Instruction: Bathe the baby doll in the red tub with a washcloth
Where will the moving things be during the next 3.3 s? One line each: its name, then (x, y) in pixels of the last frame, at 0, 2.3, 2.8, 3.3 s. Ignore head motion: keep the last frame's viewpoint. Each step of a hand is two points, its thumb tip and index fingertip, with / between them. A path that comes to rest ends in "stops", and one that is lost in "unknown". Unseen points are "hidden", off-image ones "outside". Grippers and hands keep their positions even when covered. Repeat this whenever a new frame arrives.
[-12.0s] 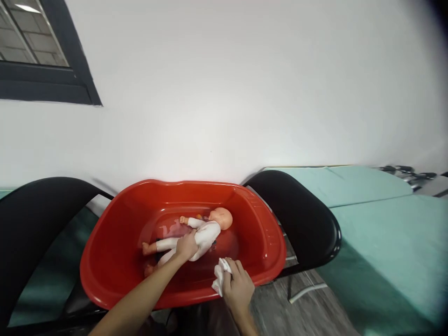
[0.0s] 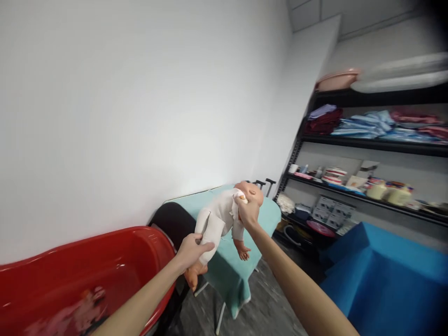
baby doll with white body: (224, 211) (67, 316) (58, 323) (58, 323)
white washcloth: (237, 203) outside outside outside
left hand: (209, 248)/(204, 247) outside outside outside
right hand: (236, 199)/(236, 202) (90, 324)/(89, 324) outside/(97, 332) outside/(95, 333)

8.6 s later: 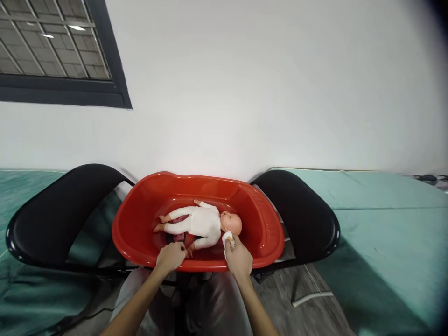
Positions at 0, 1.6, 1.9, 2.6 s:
white washcloth: (227, 242) (209, 242) (230, 242) (233, 244)
left hand: (185, 250)/(186, 252) (205, 243)/(213, 239) (202, 245)/(202, 247) (199, 242)/(202, 223)
right hand: (229, 240)/(230, 237) (210, 246)/(208, 237) (230, 242)/(229, 237) (235, 241)/(234, 238)

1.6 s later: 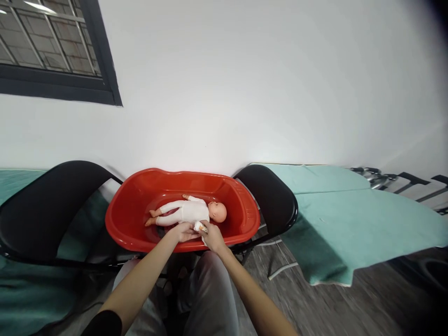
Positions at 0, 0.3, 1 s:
white washcloth: (199, 228) (217, 226) (219, 228)
left hand: (196, 230)/(203, 226) (193, 232)/(193, 234) (189, 231)/(191, 214)
right hand: (200, 231)/(198, 224) (217, 226)/(216, 223) (222, 225)/(221, 224)

